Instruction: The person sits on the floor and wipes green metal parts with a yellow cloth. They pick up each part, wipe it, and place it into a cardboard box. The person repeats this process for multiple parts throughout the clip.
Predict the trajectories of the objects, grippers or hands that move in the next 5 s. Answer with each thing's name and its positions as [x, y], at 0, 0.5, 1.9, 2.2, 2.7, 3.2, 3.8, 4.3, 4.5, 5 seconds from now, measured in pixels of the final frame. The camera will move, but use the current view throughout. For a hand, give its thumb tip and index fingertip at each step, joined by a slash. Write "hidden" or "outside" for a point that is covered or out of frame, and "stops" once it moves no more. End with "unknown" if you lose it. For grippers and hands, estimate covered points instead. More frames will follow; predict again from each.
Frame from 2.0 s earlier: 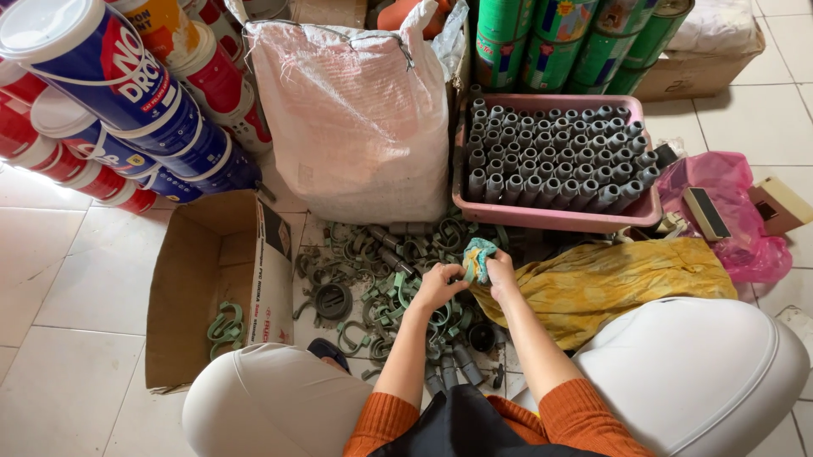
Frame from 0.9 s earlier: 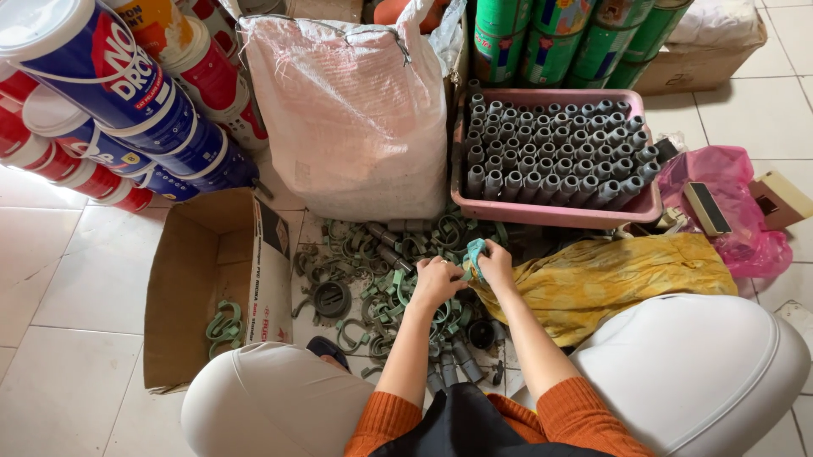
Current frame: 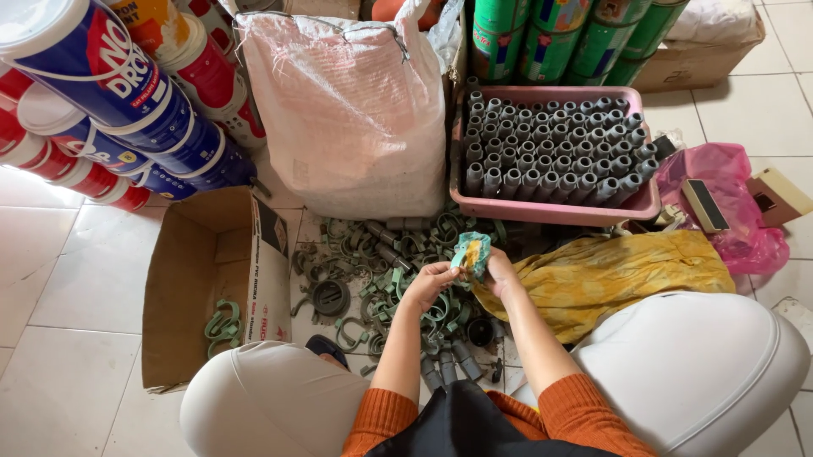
yellow cloth with teal edge: [597, 277] [596, 277] [600, 279] [599, 279] [598, 278] [596, 277] [596, 278] [588, 282] [582, 280] [580, 278]
green metal clamp: [461, 260] [456, 262] [457, 259] [461, 256] [467, 256] [467, 265] [449, 258] [346, 247] [268, 261] [209, 319]
left hand: [462, 268]/[462, 270] [446, 260]/[450, 252] [445, 261]/[448, 259] [460, 259]/[451, 269] [461, 260]/[461, 263] [467, 267]/[465, 271] [444, 255]/[446, 259] [355, 252]/[353, 251] [272, 270]/[272, 265] [322, 269]/[315, 261]
right hand: [470, 254]/[466, 247] [467, 254]/[469, 246] [465, 269]/[466, 262] [461, 265]/[457, 261] [468, 273]/[459, 268] [468, 276]/[465, 271] [462, 265]/[459, 258] [475, 272]/[475, 272] [473, 276]/[474, 275] [480, 263]/[484, 270]

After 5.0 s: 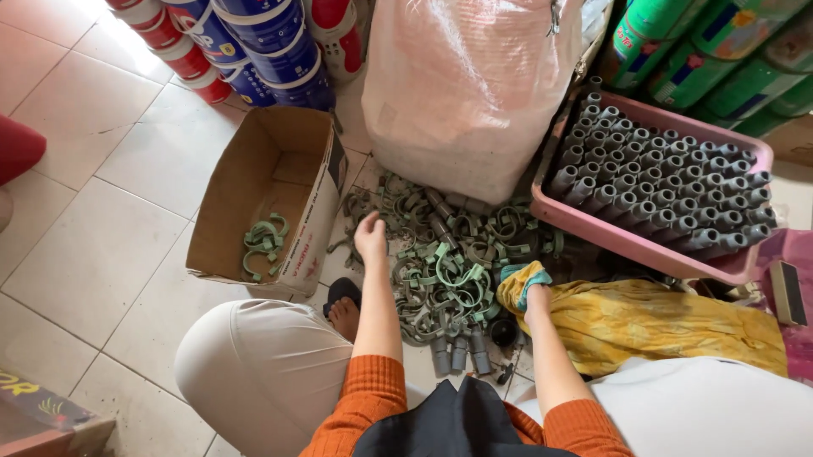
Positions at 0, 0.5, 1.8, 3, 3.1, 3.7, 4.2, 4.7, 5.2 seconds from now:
yellow cloth with teal edge: [635, 325] [639, 333] [641, 338] [636, 346] [634, 344] [633, 344] [637, 346] stops
green metal clamp: hidden hidden hidden [506, 270] [508, 277] [512, 272] [495, 269] [496, 276] [492, 279]
left hand: [382, 223]/[377, 214] [471, 249]/[472, 242] [501, 261]/[501, 253] [499, 280]/[497, 280] [506, 289]/[502, 287] [510, 277]/[507, 277] [501, 283]/[497, 275] [501, 273]/[498, 270] [492, 271]/[493, 269]
right hand: [535, 273]/[533, 281] [556, 272]/[554, 281] [544, 273]/[547, 283] [512, 266]/[523, 256] [530, 279]/[534, 270] [527, 266]/[526, 260] [501, 268]/[497, 264] [506, 265]/[506, 255] [538, 263]/[529, 255]

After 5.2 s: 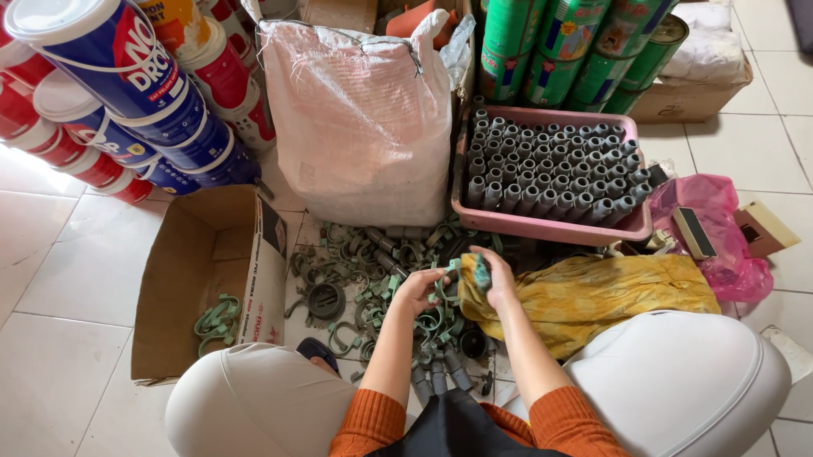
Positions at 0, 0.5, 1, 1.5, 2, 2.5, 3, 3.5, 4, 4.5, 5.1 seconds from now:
green metal clamp: [446, 279] [455, 270] [449, 272] [438, 253] [446, 270] [456, 271] [463, 262] [459, 268] [462, 274] [458, 267] [463, 265]
left hand: [443, 272]/[445, 270] [453, 274]/[453, 270] [457, 281]/[447, 269] [440, 268]/[434, 264] [448, 268]/[442, 274] [461, 269]/[454, 276] [457, 259]/[455, 262] [456, 267]/[456, 267] [466, 289]/[460, 279] [461, 280]/[457, 271] [466, 287]/[461, 279]
right hand: [478, 251]/[469, 246] [484, 258]/[477, 256] [451, 278]/[454, 263] [476, 264]/[484, 245] [447, 275]/[446, 269] [458, 265]/[458, 263] [501, 270]/[502, 270] [465, 257]/[466, 254] [464, 260]/[462, 256] [450, 265]/[453, 260] [470, 257]/[470, 256]

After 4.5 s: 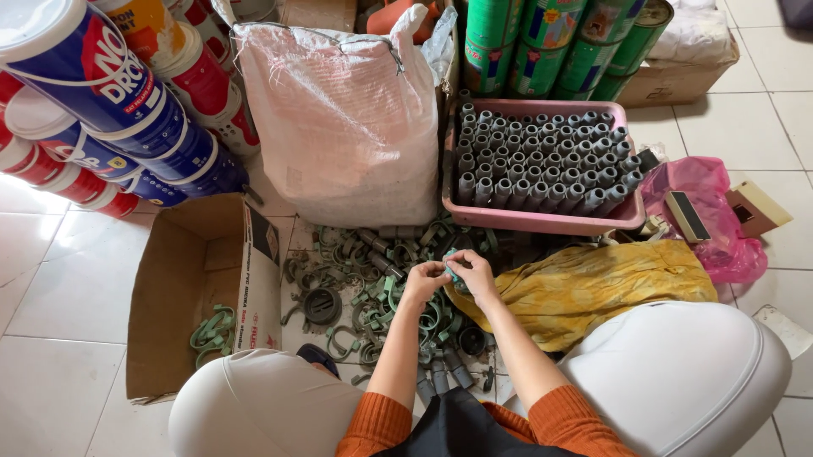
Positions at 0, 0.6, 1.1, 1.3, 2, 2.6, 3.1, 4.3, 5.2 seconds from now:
left hand: [454, 278]/[450, 268] [460, 284]/[455, 276] [456, 290]/[453, 281] [462, 288]/[456, 282] [457, 287]/[451, 283] [462, 287]/[456, 288] [454, 280]/[448, 279] [461, 295]/[455, 293] [460, 286]/[454, 278]
right hand: [443, 263]/[445, 258] [462, 252]/[463, 252] [452, 267]/[457, 254] [459, 257]/[463, 252] [480, 253]/[480, 246] [516, 261]/[510, 256] [447, 266]/[447, 252] [467, 260]/[457, 260] [482, 262]/[482, 262]

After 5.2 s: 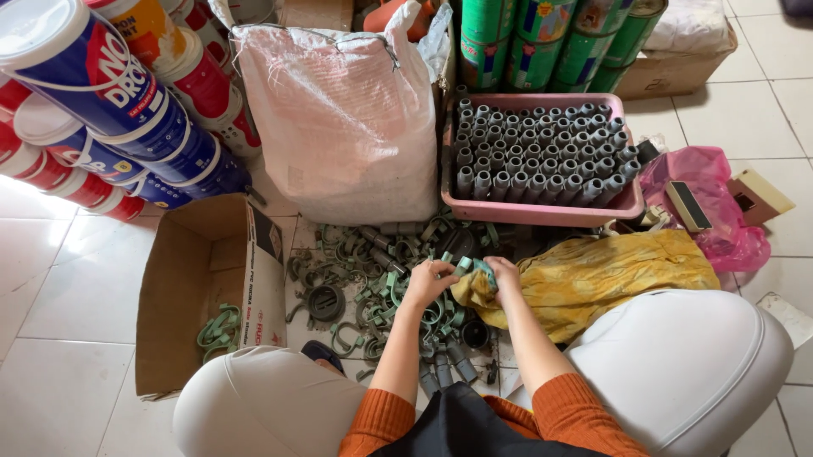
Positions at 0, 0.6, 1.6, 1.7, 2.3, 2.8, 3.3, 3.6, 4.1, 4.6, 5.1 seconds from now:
green metal clamp: [457, 265] [448, 260] [440, 247] [438, 245] [466, 263] [476, 255] [466, 262] [425, 238] [206, 280] [221, 316] [221, 316]
left hand: [462, 281]/[456, 273] [454, 279]/[453, 275] [434, 265]/[424, 259] [434, 264]/[424, 257] [462, 277]/[454, 264] [469, 277]/[465, 259] [468, 271]/[461, 278] [419, 234]/[422, 235] [251, 268]/[216, 287] [351, 258]/[343, 251] [416, 295]/[412, 286]
right hand: [484, 257]/[484, 257] [453, 254]/[450, 249] [502, 247]/[505, 241] [490, 246]/[492, 242] [463, 264]/[461, 260] [468, 263]/[472, 262] [470, 271]/[470, 271] [486, 274]/[489, 280] [476, 282]/[479, 284] [480, 295]/[487, 300] [479, 288]/[476, 293]

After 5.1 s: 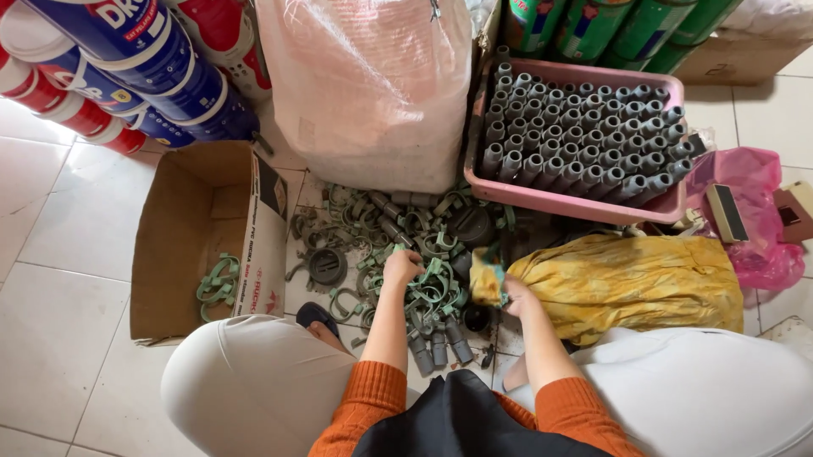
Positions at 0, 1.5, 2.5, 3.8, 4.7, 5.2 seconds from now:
green metal clamp: [404, 253] [455, 234] [458, 238] [467, 239] [465, 243] [465, 247]
left hand: [424, 272]/[420, 262] [457, 237]/[449, 225] [460, 263]/[452, 230] [465, 265]/[465, 246] [467, 251]/[462, 246] [462, 262]/[457, 249]
right hand: [490, 271]/[485, 275] [491, 250]/[487, 238] [459, 242]/[459, 238] [472, 240]/[471, 235] [469, 240]/[472, 228] [464, 251]/[461, 244]

